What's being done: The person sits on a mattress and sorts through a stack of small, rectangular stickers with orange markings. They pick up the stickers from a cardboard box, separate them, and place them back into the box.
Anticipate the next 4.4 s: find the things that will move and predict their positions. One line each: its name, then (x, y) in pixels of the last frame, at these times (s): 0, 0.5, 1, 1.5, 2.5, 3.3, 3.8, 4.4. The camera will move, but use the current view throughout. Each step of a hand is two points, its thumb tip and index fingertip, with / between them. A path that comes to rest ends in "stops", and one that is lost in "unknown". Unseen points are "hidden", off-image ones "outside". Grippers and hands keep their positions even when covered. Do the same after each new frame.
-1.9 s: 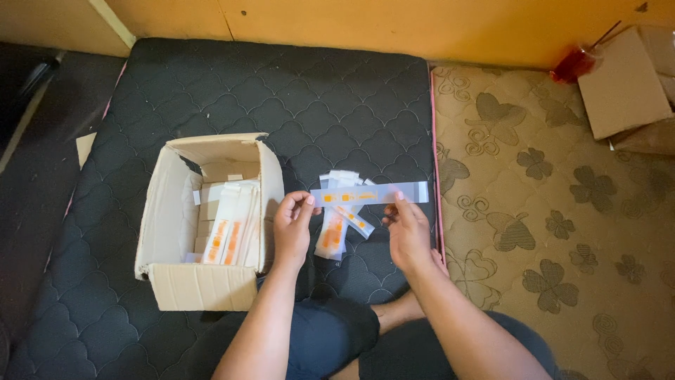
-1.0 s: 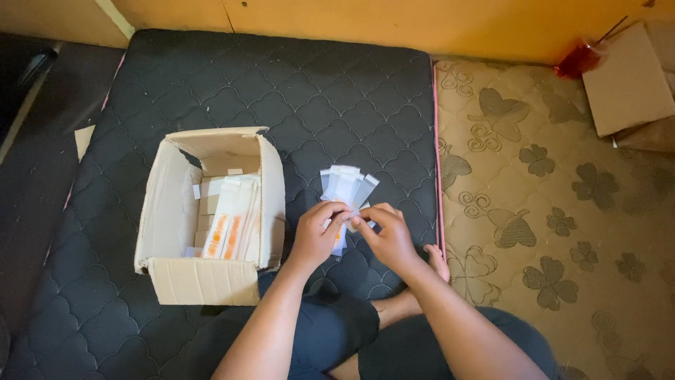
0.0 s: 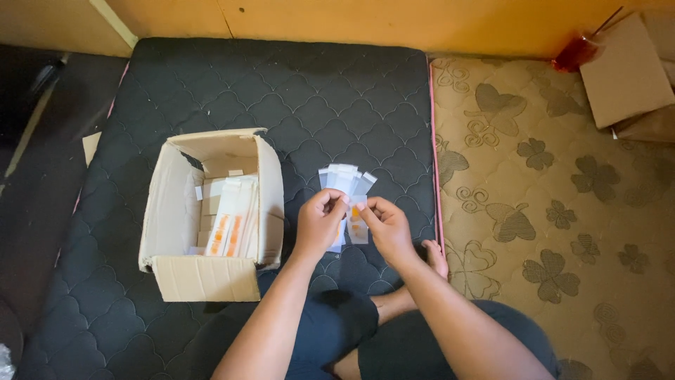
translucent sticker strip with orange markings: (358, 218) (340, 193) (339, 190) (340, 190) (341, 194) (367, 201) (381, 203) (364, 198)
left hand: (344, 201)/(348, 204) (322, 140)/(328, 139) (322, 134)/(326, 139) (322, 134)/(326, 137) (330, 135)/(334, 136) (343, 219)/(339, 209) (343, 212)/(350, 209) (320, 201)/(321, 205)
right hand: (358, 205)/(353, 209) (339, 226)/(340, 223) (338, 227)/(339, 223) (338, 228)/(340, 223) (332, 233)/(328, 222) (345, 212)/(346, 203) (354, 213)/(356, 202) (378, 194)/(373, 197)

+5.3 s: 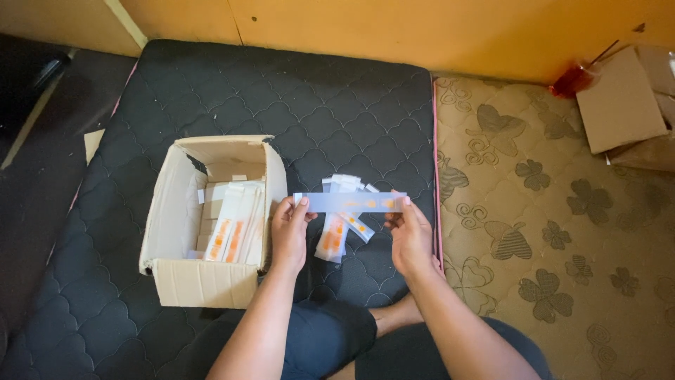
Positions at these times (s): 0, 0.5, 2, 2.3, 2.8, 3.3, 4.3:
translucent sticker strip with orange markings: (351, 202) (354, 202) (354, 232) (356, 228) (371, 226) (382, 224) (372, 213)
left hand: (305, 197)/(307, 203) (307, 200)/(311, 202) (349, 222)/(345, 203) (351, 219)/(350, 216) (362, 239)/(361, 240) (372, 280)/(374, 278) (366, 269)/(369, 264)
right hand: (405, 200)/(395, 193) (407, 199)/(396, 191) (349, 230)/(353, 232) (363, 218)/(361, 225) (379, 204)/(375, 211) (390, 193)/(384, 196) (385, 198)/(374, 193)

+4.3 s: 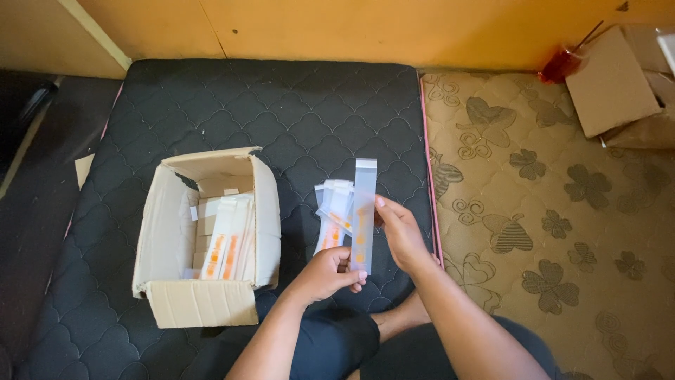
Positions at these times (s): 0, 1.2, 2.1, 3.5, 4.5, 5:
translucent sticker strip with orange markings: (364, 217) (376, 200) (378, 222) (354, 205) stops
left hand: (362, 275)/(365, 269) (332, 233)/(334, 230) (333, 225)/(333, 221) (295, 210)/(295, 206) (300, 215)/(304, 202) (298, 207)/(299, 202)
right hand: (376, 201)/(365, 197) (383, 199)/(381, 194) (358, 224)/(358, 227) (392, 201)/(385, 192) (397, 202)/(390, 185) (368, 215)/(374, 203)

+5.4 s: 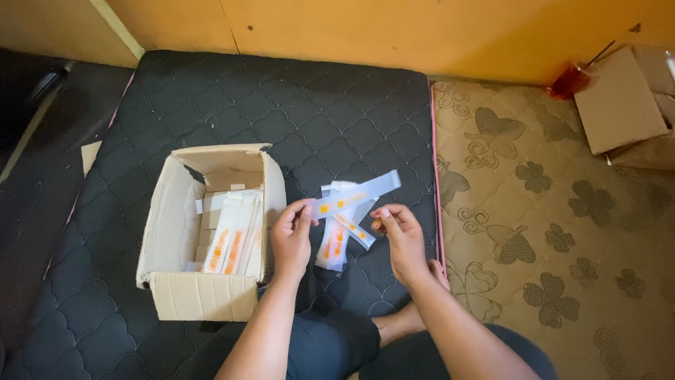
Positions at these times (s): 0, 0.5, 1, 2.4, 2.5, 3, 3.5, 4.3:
translucent sticker strip with orange markings: (355, 195) (357, 222) (381, 209) (367, 209) (367, 209) (370, 209) (378, 214) (346, 243)
left hand: (307, 208)/(311, 201) (342, 221)/(345, 217) (324, 214)/(326, 211) (307, 206)/(312, 204) (307, 206)/(313, 204) (312, 208)/(317, 206) (331, 225)/(331, 217) (334, 218)/(337, 219)
right hand: (383, 211)/(378, 212) (351, 231)/(341, 224) (393, 214)/(382, 195) (401, 213)/(388, 195) (402, 213)/(387, 195) (403, 212)/(389, 194) (396, 211)/(381, 208) (346, 242)/(350, 256)

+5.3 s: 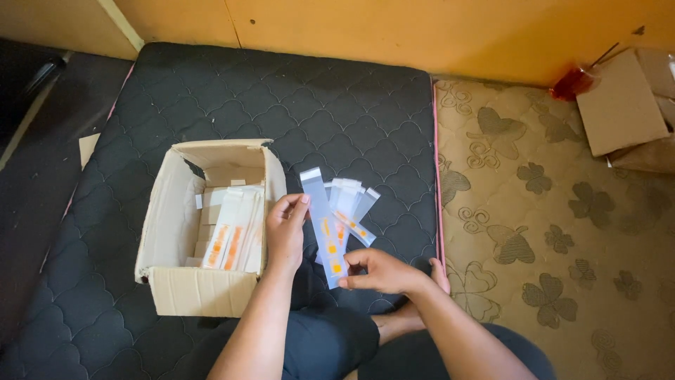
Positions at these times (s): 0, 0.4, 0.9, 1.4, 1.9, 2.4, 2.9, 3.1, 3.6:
translucent sticker strip with orange markings: (325, 228) (326, 228) (325, 228) (325, 228) (325, 225) (332, 214) (315, 198) (270, 178) (321, 203)
left hand: (308, 196)/(311, 197) (308, 195)/(310, 196) (307, 197)/(310, 197) (307, 197)/(311, 198) (307, 197)/(310, 197) (330, 211)/(320, 190) (313, 207)/(306, 183) (264, 196)/(253, 172) (319, 210)/(313, 193)
right hand: (338, 284)/(345, 283) (340, 284)/(343, 282) (341, 285)/(343, 282) (341, 285)/(344, 283) (341, 281)/(343, 278) (340, 266)/(333, 259) (347, 256)/(338, 243) (353, 245)/(346, 232) (359, 235)/(358, 227)

